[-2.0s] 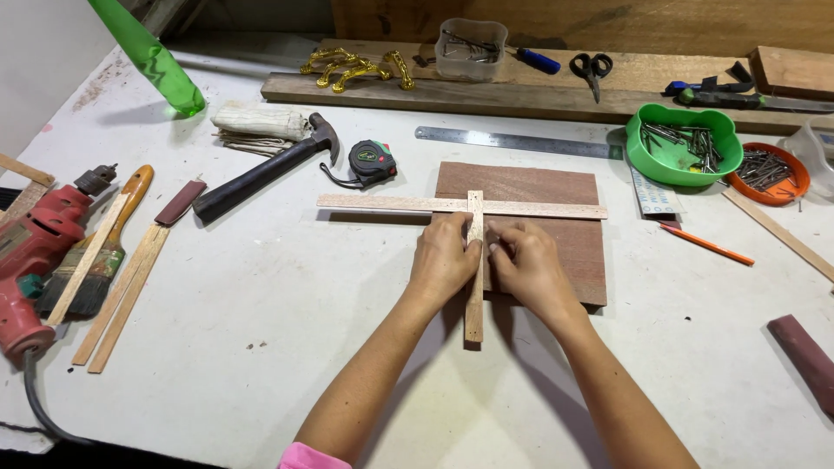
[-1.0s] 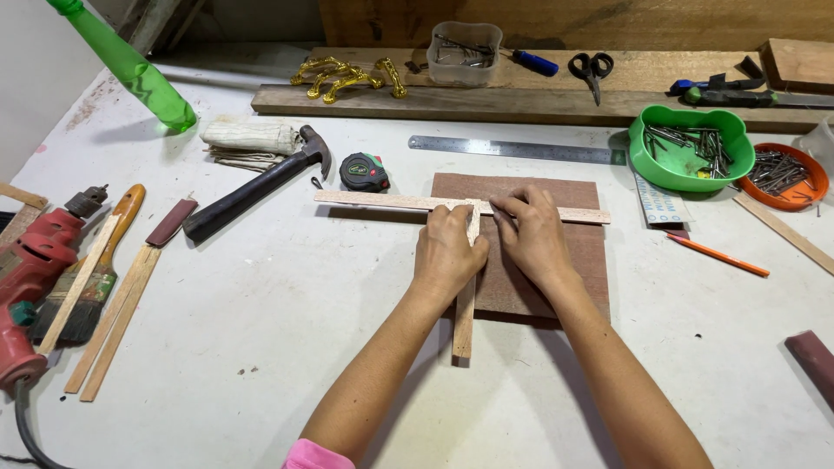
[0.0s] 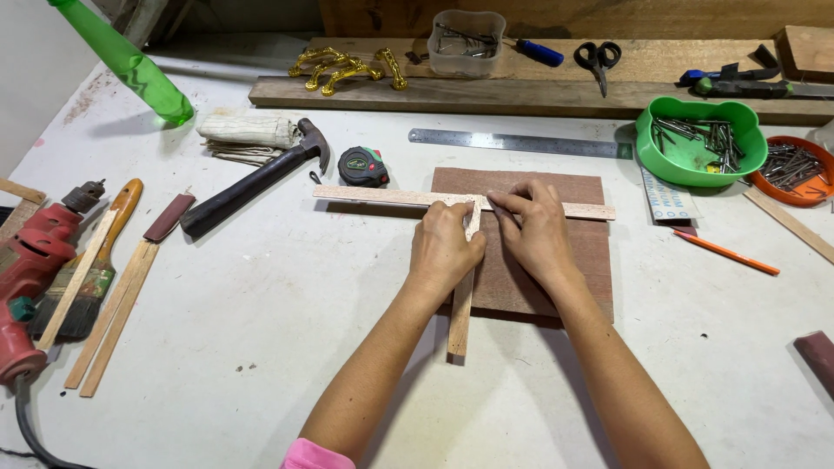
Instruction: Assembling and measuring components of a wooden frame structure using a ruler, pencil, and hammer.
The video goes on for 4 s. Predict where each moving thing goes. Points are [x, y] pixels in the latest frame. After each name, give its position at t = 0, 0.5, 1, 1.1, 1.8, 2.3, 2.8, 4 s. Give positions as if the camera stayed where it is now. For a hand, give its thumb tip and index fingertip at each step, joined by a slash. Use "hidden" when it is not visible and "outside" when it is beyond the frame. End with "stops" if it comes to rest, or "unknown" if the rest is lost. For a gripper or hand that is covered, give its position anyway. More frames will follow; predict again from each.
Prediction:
short wooden strip: [464, 278] [464, 278] [463, 277] [465, 277] [467, 277] [443, 262] stops
left hand: [477, 236]/[466, 208] [477, 236]/[466, 207] [477, 236]/[467, 209] [477, 236]/[468, 210] [481, 235]/[465, 202] [522, 222]/[520, 202] [711, 205]/[722, 188] [810, 191]/outside
right hand: [499, 215]/[493, 197] [498, 215]/[491, 200] [498, 219]/[480, 199] [498, 219]/[480, 201] [499, 218]/[480, 196] [538, 223]/[530, 194] [742, 209]/[737, 176] outside

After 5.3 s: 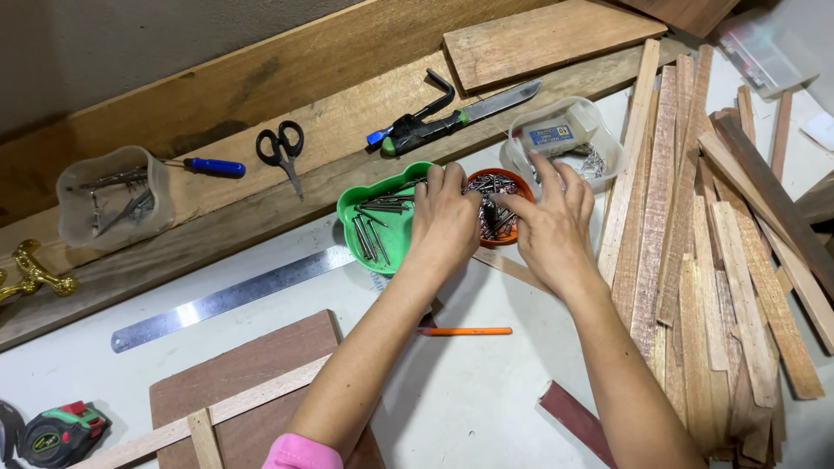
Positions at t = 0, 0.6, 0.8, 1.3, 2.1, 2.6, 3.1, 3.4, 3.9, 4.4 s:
black-handled claw hammer: [8, 430] [8, 430] [8, 430] [8, 430] [8, 430] [8, 430] [8, 430] [8, 430] [8, 430] outside
small metal nail: hidden hidden hidden [501, 194] [455, 231] [359, 309] [211, 449] outside outside outside
left hand: [468, 220]/[473, 209] [484, 209]/[480, 201] [485, 209]/[482, 197] [494, 207]/[492, 199] [454, 238]/[449, 229] [365, 318]/[356, 310] [208, 460]/[208, 446] outside outside outside
right hand: [529, 219]/[496, 203] [523, 218]/[507, 206] [523, 219]/[507, 207] [513, 206]/[509, 193] [463, 228]/[467, 219] [365, 310]/[367, 299] [214, 456]/[213, 440] outside outside outside

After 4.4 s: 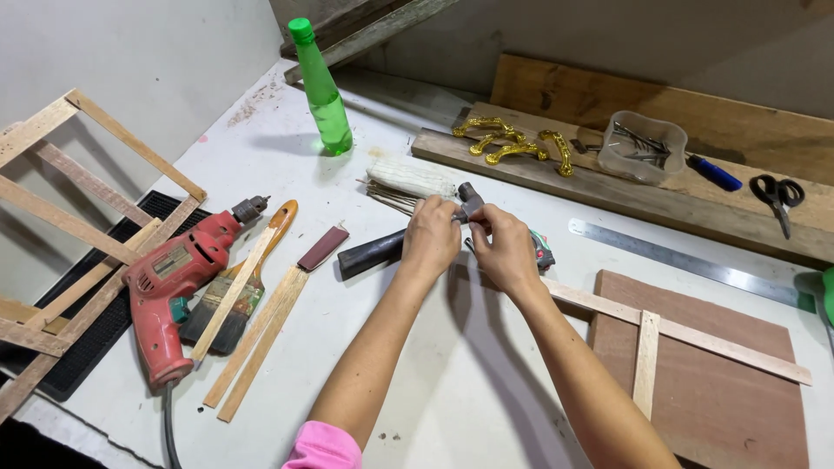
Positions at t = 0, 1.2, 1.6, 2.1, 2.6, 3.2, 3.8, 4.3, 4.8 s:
black-handled claw hammer: [400, 242] [525, 262] [582, 290] [575, 303] [572, 308] [566, 324] [556, 332] stops
small metal nail: [470, 224] [645, 265] [687, 293] [657, 296] [648, 299] [650, 302] [653, 306] [650, 303] [646, 301]
left hand: [455, 223]/[457, 210] [576, 255]/[565, 235] [649, 297]/[631, 279] [641, 300]/[621, 288] [638, 307]/[619, 292] [674, 377]/[623, 291] [654, 377]/[617, 298] stops
right hand: [473, 226]/[477, 218] [647, 268]/[647, 262] [690, 298]/[691, 295] [665, 300]/[665, 294] [659, 304]/[660, 298] [657, 307]/[659, 301] [658, 310]/[659, 305] [657, 305]/[661, 303] [652, 305]/[657, 303]

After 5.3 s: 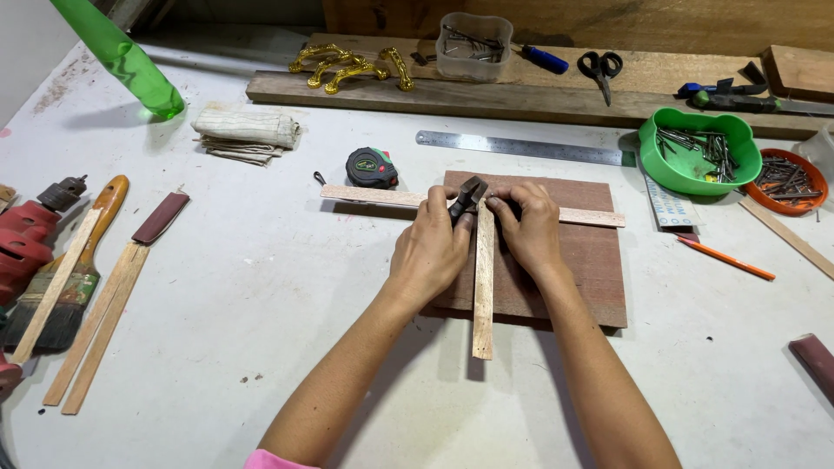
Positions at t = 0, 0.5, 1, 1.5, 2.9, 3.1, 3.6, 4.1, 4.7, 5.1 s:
black-handled claw hammer: [426, 245] [418, 239] [412, 247] [419, 238] [416, 232] [410, 238] [408, 235] [410, 241] [418, 239] [416, 233]
left hand: [467, 218]/[446, 193] [474, 201]/[459, 172] [474, 204]/[459, 176] [482, 200]/[469, 164] [473, 187]/[456, 159] [473, 193]/[458, 165] [467, 188]/[449, 162] [468, 198]/[445, 167] [483, 201]/[468, 171] [481, 189]/[463, 161]

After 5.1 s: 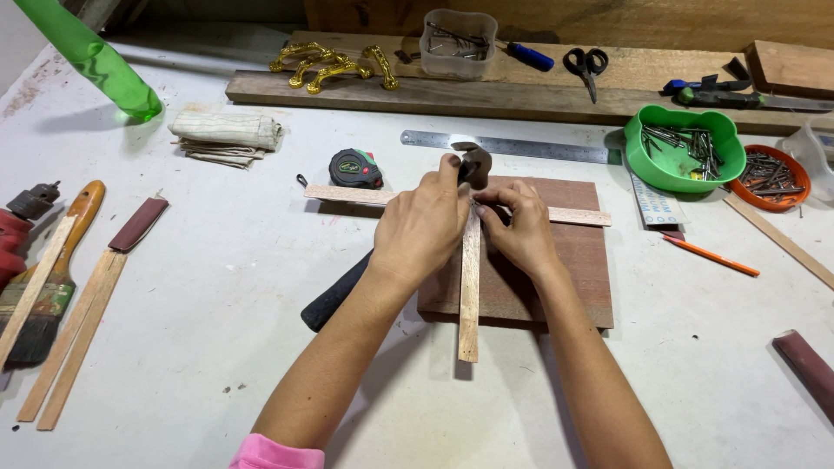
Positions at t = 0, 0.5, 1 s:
left hand: [465, 190]/[446, 161] [460, 192]/[443, 168] [450, 190]/[429, 164]

